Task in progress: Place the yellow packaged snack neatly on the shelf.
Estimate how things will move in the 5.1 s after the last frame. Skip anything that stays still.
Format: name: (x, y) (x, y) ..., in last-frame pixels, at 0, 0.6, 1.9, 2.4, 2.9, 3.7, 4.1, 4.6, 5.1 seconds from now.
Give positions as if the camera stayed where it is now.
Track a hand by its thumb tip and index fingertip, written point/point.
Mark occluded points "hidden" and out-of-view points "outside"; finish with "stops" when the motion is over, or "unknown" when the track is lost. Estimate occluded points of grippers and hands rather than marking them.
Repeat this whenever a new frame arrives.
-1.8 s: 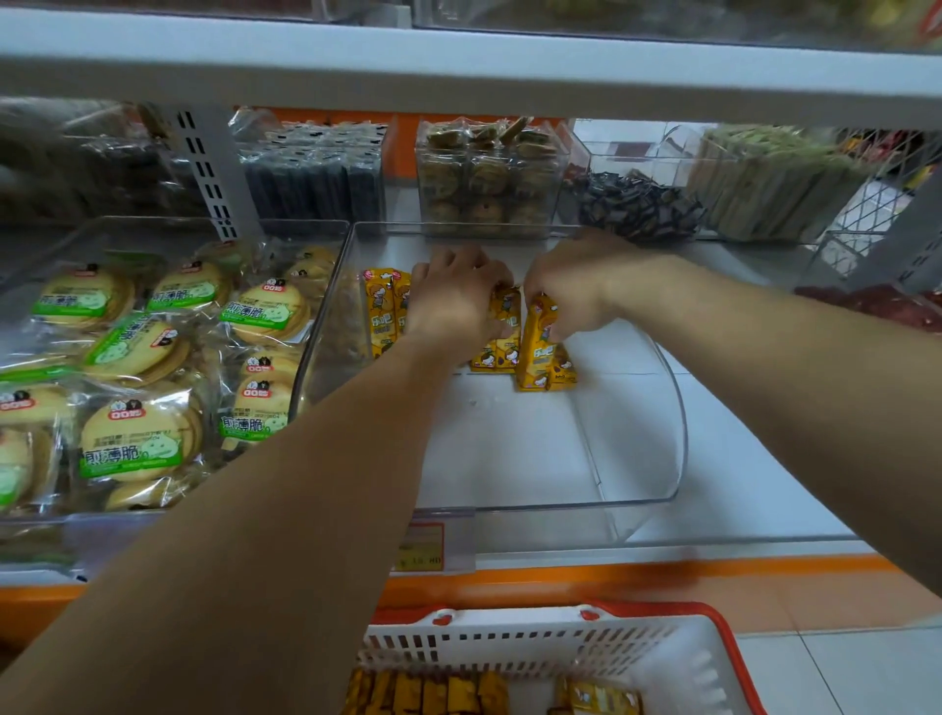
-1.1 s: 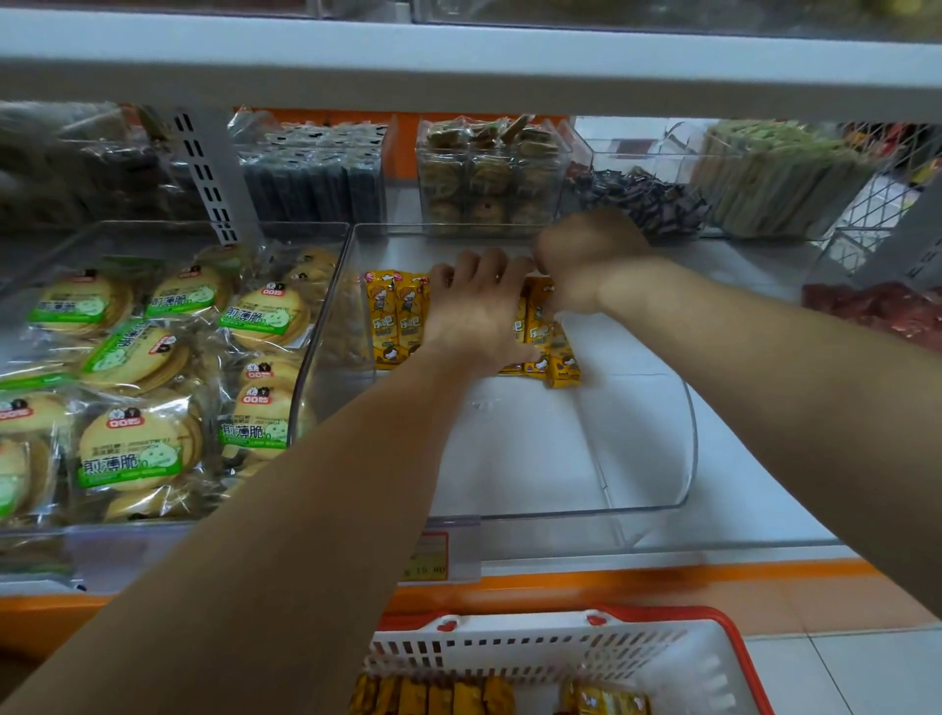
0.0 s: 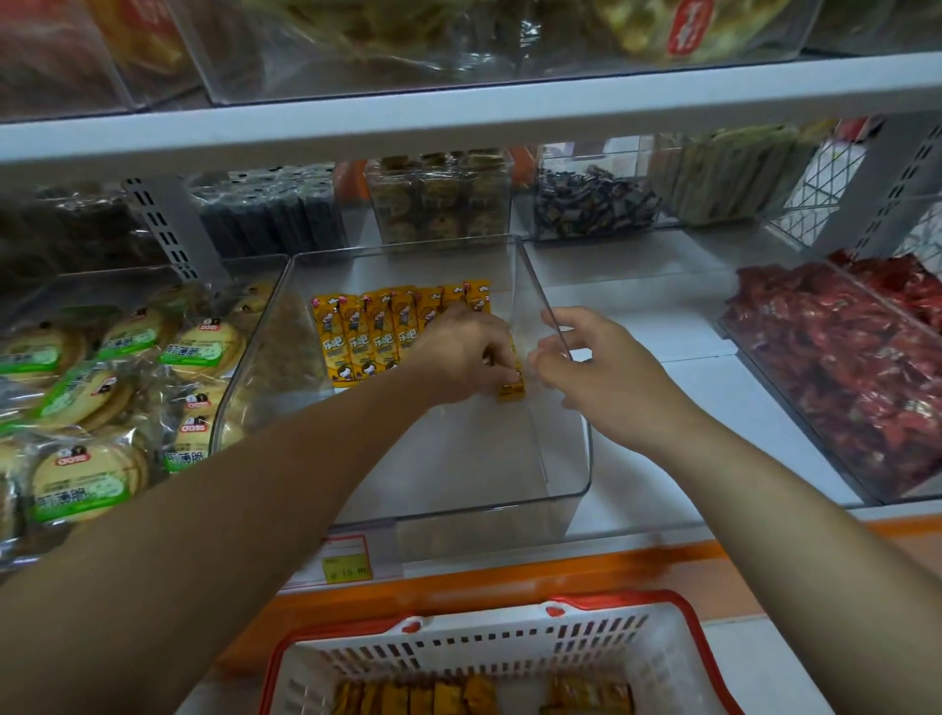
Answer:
yellow snack packet: (509, 376) (510, 375) (504, 327) (505, 308) stops
left hand: (515, 379)/(509, 374) (522, 394)/(513, 332) (494, 325)/(503, 288) (491, 327)/(492, 287) (480, 334)/(483, 272) (317, 350)/(303, 280) (246, 419)/(245, 359) stops
right hand: (524, 344)/(530, 317) (525, 352)/(532, 317) (531, 346)/(535, 316) (534, 349)/(537, 319) (528, 346)/(536, 315) (430, 347)/(436, 309) (369, 373)/(381, 370) (324, 378)/(334, 352) (411, 350)/(428, 346)

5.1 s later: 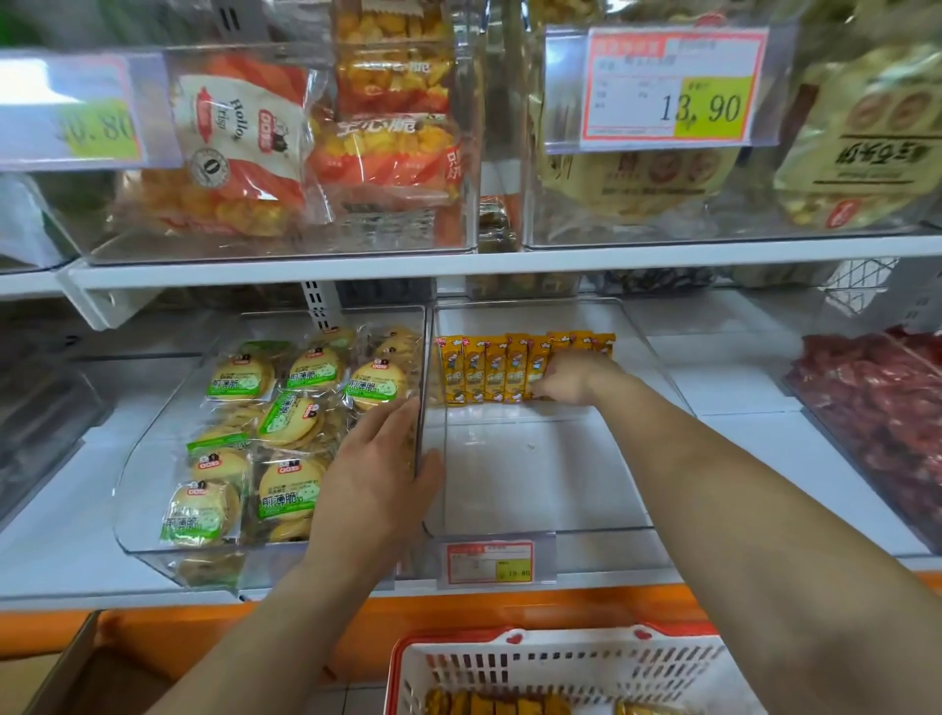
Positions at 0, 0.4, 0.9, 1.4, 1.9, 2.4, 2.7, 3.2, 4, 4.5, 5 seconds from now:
yellow snack packet: hidden hidden hidden hidden outside outside outside outside outside outside (514, 481)
yellow snack packet: hidden hidden hidden hidden hidden hidden hidden outside outside outside (377, 585)
yellow snack packet: hidden hidden hidden hidden hidden hidden hidden hidden hidden (461, 625) (318, 503)
left hand: (432, 443)/(418, 395) (435, 442)/(422, 398) (438, 452)/(401, 398) outside outside/(510, 689) outside/(509, 692) outside/(513, 686) outside/(532, 693) (642, 687)/(563, 649) (627, 651)/(520, 583) (416, 495)/(354, 462)
right hand: (521, 392)/(530, 388) (525, 395)/(536, 399) (557, 433)/(565, 426) outside outside/(553, 712) outside/(535, 691) outside outside (657, 657)/(607, 674) (618, 680)/(576, 675) (511, 447)/(499, 422)

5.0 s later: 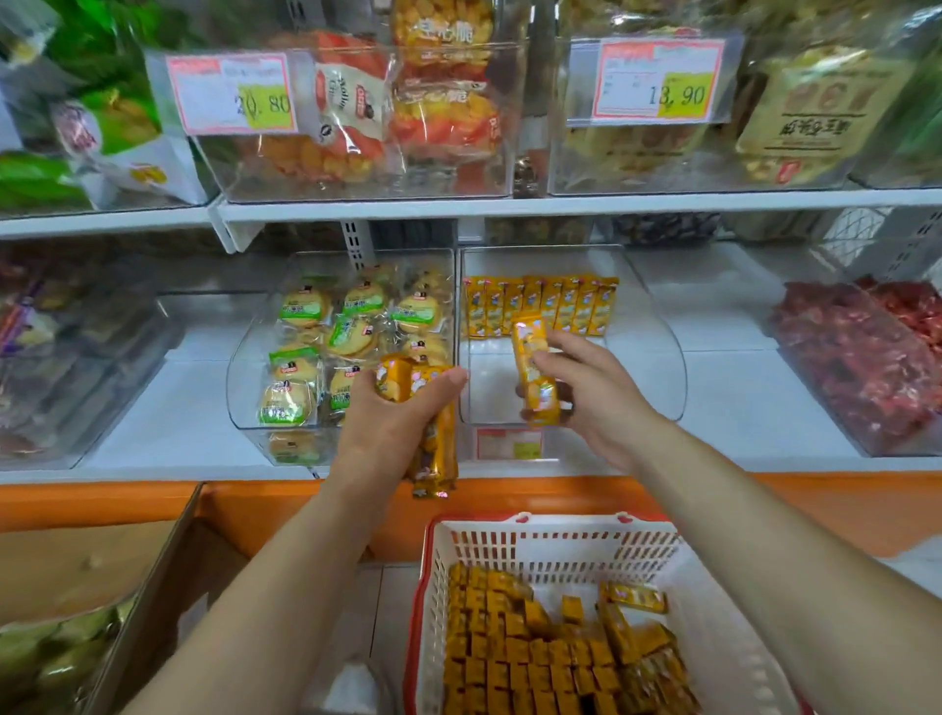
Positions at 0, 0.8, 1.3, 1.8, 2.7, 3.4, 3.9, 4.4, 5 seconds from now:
yellow snack packet: (536, 369) (479, 322) stops
yellow snack packet: (439, 435) (410, 433) (415, 433) (457, 407) (497, 325) stops
yellow snack packet: (395, 382) (375, 380) (376, 378) (406, 378) (423, 405) (434, 411) (485, 396) (552, 319) (517, 322)
yellow snack packet: hidden hidden hidden hidden hidden hidden (457, 431) (444, 406) (446, 410)
left hand: (470, 370)/(412, 362) (444, 378)/(390, 347) (444, 373)/(390, 352) (453, 352)/(429, 359) (454, 378)/(432, 364) (467, 372)/(447, 361) (480, 379)/(463, 354) (457, 391)/(436, 354) (455, 399)/(437, 362)
right hand: (532, 354)/(522, 337) (486, 318)/(492, 296) (492, 316)/(498, 303) (451, 426)/(453, 391) (500, 313)/(495, 294) (429, 458)/(446, 385) (493, 408)/(483, 382) (558, 316)/(566, 290) (526, 306)/(525, 296)

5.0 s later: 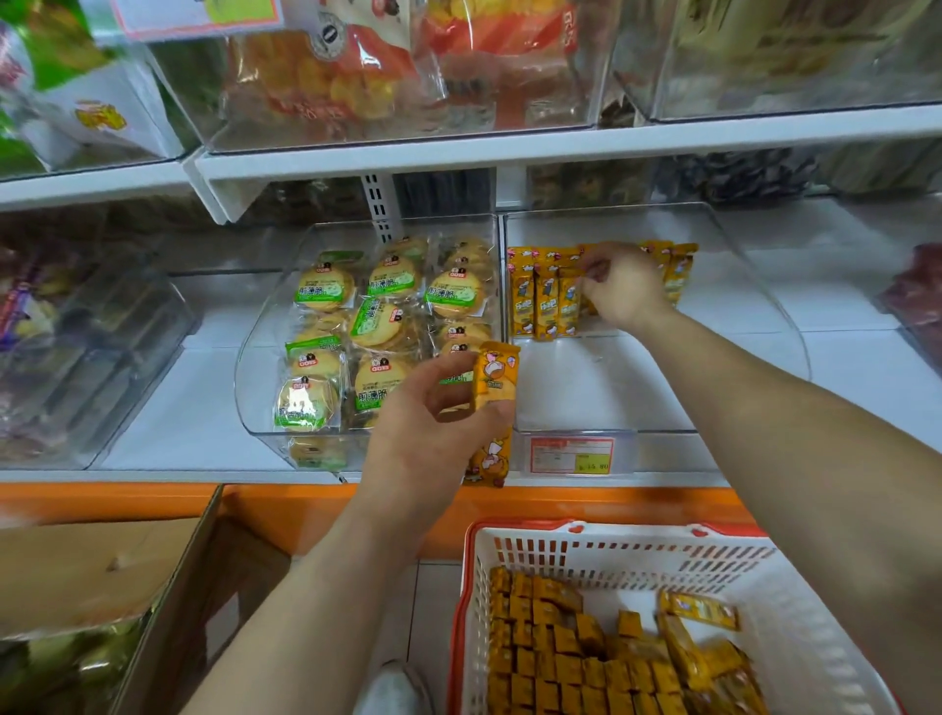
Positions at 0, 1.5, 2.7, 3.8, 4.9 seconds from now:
yellow snack packet: (493, 414) (599, 323) (603, 308) stops
left hand: (505, 403)/(482, 355) (538, 387)/(494, 332) (555, 417)/(507, 363) (572, 651)/(544, 594) (609, 572)/(601, 582)
right hand: (580, 280)/(579, 268) (608, 306)/(606, 271) (639, 351)/(649, 332) (587, 647)/(577, 598) (626, 588)/(612, 573)

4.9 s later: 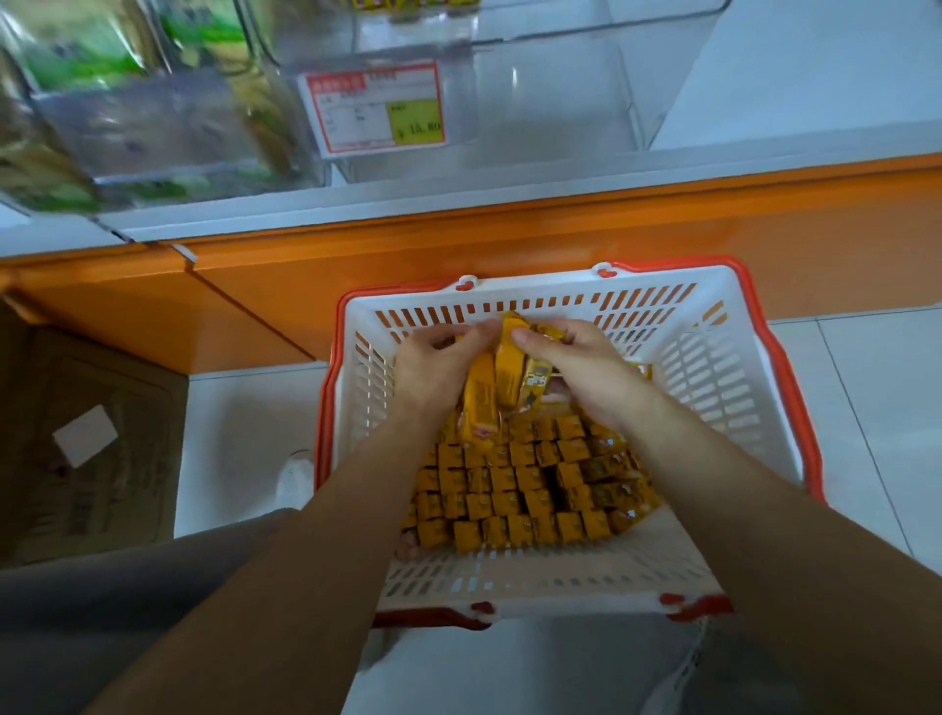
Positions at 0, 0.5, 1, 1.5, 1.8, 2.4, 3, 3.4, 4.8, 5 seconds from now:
yellow snack packet: hidden (592, 406) (592, 406) (592, 406) (592, 406) (588, 388) (580, 385) (775, 221) outside outside
yellow snack packet: (511, 363) (522, 444) (516, 485) (510, 485) (501, 462) (481, 437) (486, 389) (453, 248) outside outside
yellow snack packet: (480, 398) (495, 452) (473, 507) (485, 487) (480, 466) (461, 443) (459, 393) (377, 270) outside (142, 9)
left hand: (493, 321)/(488, 336) (511, 387)/(502, 397) (514, 482)/(490, 427) (504, 437)/(481, 414) (514, 422)/(476, 399) (486, 424)/(462, 387) (495, 368)/(462, 322) (492, 219)/(453, 71) outside outside
right hand: (508, 331)/(501, 325) (503, 411)/(502, 413) (509, 469)/(503, 444) (503, 455)/(512, 427) (506, 425)/(501, 424) (574, 400)/(604, 366) (548, 376)/(542, 358) (719, 150)/(633, 204) outside outside

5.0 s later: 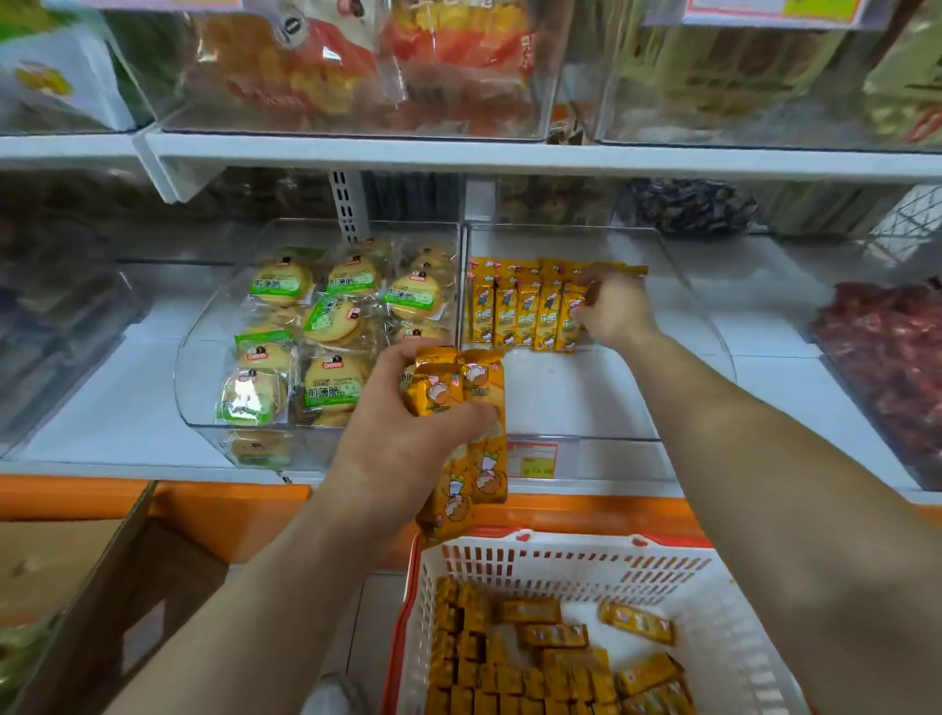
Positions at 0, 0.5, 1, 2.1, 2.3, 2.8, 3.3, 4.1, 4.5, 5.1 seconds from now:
yellow snack packet: (486, 426) (504, 433) (587, 440) (592, 317) (595, 318) (606, 318) stops
yellow snack packet: (445, 453) (460, 467) (499, 459) (481, 451) (478, 451) (541, 471) (615, 450) (636, 309) (628, 316) (673, 325)
yellow snack packet: (437, 361) (448, 369) hidden (481, 369) (481, 368) (521, 427) (546, 437) (536, 424) (530, 431) (613, 434)
left hand: (491, 410)/(456, 346) (511, 414)/(477, 355) (550, 413)/(518, 371) (530, 414)/(502, 352) (526, 414)/(498, 354) (596, 418)/(548, 373) (567, 417)/(556, 377) (564, 401)/(544, 366) (555, 407)/(536, 379) (637, 439)/(602, 386)
right hand: (576, 311)/(577, 283) (579, 396)/(573, 364) (600, 459)/(595, 426) (597, 304)/(604, 274) (598, 313)/(606, 301) (535, 530)/(546, 475) (598, 450)/(587, 433) (638, 300)/(640, 268) (638, 298)/(635, 282) (637, 414)/(616, 385)

